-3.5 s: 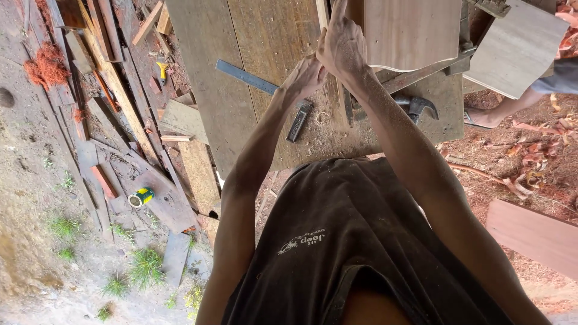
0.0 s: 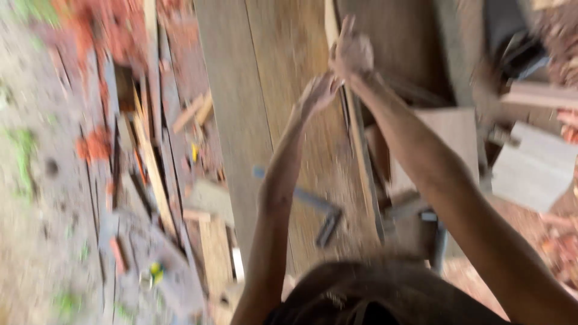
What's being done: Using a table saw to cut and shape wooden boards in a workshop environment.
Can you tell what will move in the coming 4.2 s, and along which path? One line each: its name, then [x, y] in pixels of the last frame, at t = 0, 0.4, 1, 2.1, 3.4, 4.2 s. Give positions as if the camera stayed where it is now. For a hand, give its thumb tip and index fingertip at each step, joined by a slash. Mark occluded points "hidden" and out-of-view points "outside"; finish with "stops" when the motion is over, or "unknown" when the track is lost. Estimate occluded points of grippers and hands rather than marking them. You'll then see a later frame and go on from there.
striped wooden board with a curved edge: [333, 29] [377, 37] [422, 153] stops
pale wooden board with a curved edge: [535, 167] [535, 167] [535, 167] [536, 194] [360, 168] [353, 254]
left hand: [340, 79]/[338, 81] [323, 103]/[319, 79] [474, 248]/[478, 224] [435, 268]/[429, 228] [355, 228]/[366, 215] [314, 252]/[316, 233]
right hand: [338, 44]/[348, 23] [422, 64]/[451, 44] [548, 208]/[558, 218] outside [364, 225]/[373, 205] [369, 293]/[383, 291]

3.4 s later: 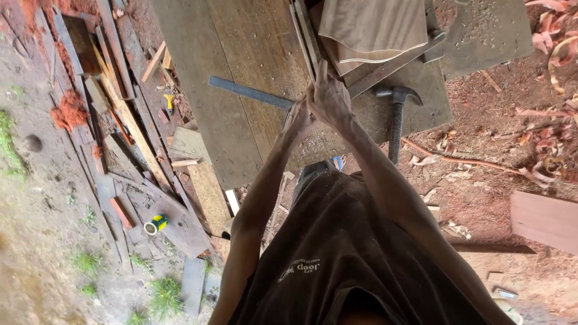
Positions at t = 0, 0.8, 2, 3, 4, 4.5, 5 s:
pale wooden board with a curved edge: [307, 41] [301, 116] [357, 98] [294, 45] [290, 21] [290, 16] [290, 12]
left hand: [313, 110]/[322, 93] [267, 123]/[273, 115] [290, 99]/[283, 84] [307, 114]/[307, 86] [300, 93]/[307, 73] [304, 85]/[301, 64] [306, 82]/[301, 59]
right hand: [311, 89]/[318, 68] [317, 143]/[331, 141] [365, 153]/[360, 145] [294, 90]/[306, 65] [292, 61]/[304, 40] [294, 49]/[303, 30] [293, 43]/[302, 22]

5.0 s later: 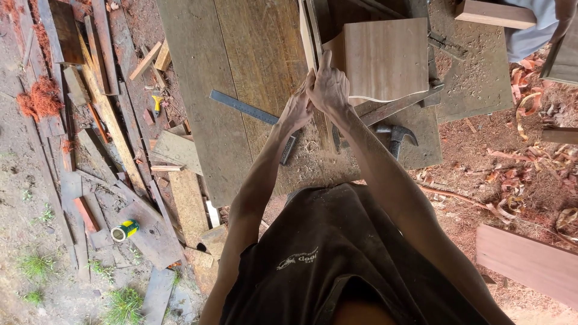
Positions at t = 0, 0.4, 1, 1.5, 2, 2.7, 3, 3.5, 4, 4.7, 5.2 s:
left hand: [315, 102]/[313, 80] [318, 100]/[318, 86] [315, 91]/[316, 67] [318, 88]/[315, 66] [318, 88]/[315, 66] [319, 85]/[315, 62] [318, 85]/[316, 64] [317, 84]/[314, 61] [317, 82]/[314, 58] [318, 79]/[315, 57] [317, 77]/[314, 54]
right hand: [313, 66]/[325, 48] [314, 63]/[320, 52] [313, 55]/[317, 47] [314, 55]/[331, 33] [315, 55]/[333, 34] [317, 52]/[331, 33] [318, 53]/[335, 32] [314, 47]/[322, 34] [315, 46]/[328, 28] [317, 44]/[334, 22] [314, 39]/[320, 21]

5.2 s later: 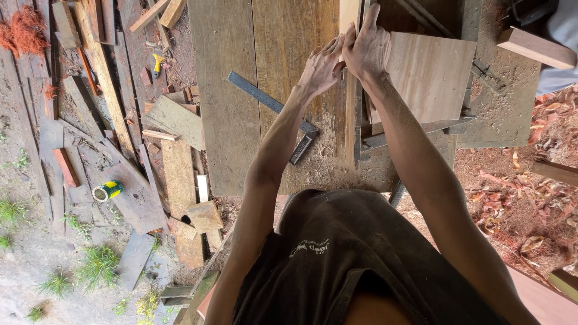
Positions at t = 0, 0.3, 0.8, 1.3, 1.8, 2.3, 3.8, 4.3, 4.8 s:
pale wooden board with a curved edge: [350, 12] [351, 12] [350, 11] [349, 10] [349, 9] [350, 10] [348, 6] outside outside
left hand: [342, 63]/[344, 37] [342, 61]/[344, 38] [342, 59]/[344, 34] [340, 59]/[344, 33] [340, 57]/[344, 31] [341, 55]/[344, 29] [348, 47]/[347, 27] [351, 22]/[349, 3] outside
right hand: [353, 21]/[365, 2] [353, 19]/outside [352, 19]/outside [352, 14]/outside [352, 12]/outside [352, 10]/outside [352, 2]/outside outside outside

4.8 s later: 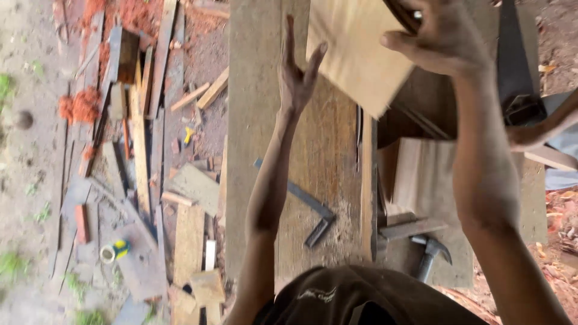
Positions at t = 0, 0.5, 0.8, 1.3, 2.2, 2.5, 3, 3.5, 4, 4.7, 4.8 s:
pale wooden board with a curved edge: [361, 50] [369, 178] [372, 182] [374, 181] [379, 163] [375, 160] [375, 152] [374, 149] stops
left hand: [322, 51]/[290, 19] [346, 204]/[361, 220] [370, 235]/[362, 203] [373, 227]/[365, 187] [365, 213]/[370, 180] [363, 206]/[369, 175] [362, 197]/[369, 167] [361, 189]/[367, 160] [360, 184]/[367, 156] stops
right hand: [385, 39]/[394, 6] [363, 219]/[380, 217] [378, 206]/[386, 202] [374, 221]/[393, 195] [372, 201]/[382, 189] [364, 190]/[383, 173] [364, 181]/[385, 164] [365, 175]/[386, 158] [362, 175]/[374, 163] [365, 170]/[393, 166] [364, 169]/[388, 162]

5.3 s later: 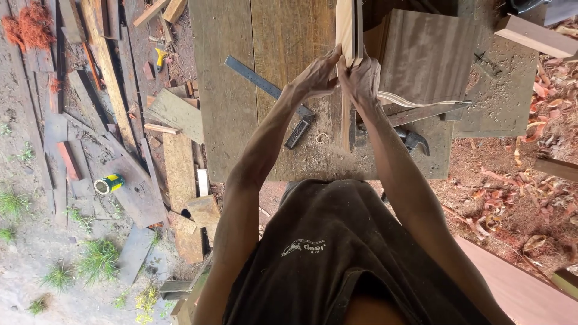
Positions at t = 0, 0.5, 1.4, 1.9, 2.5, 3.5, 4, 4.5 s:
left hand: [334, 78]/[342, 44] [337, 75]/[342, 39] [338, 67]/[342, 30] [339, 62]/[343, 26] [339, 59]/[342, 22] [348, 55]/[349, 23] [356, 50]/[345, 16] [356, 50]/[349, 13]
right hand: [339, 57]/[370, 53] [342, 52]/[358, 45] [348, 44]/[379, 44] [350, 40]/[370, 37] [349, 40]/[370, 32] unknown

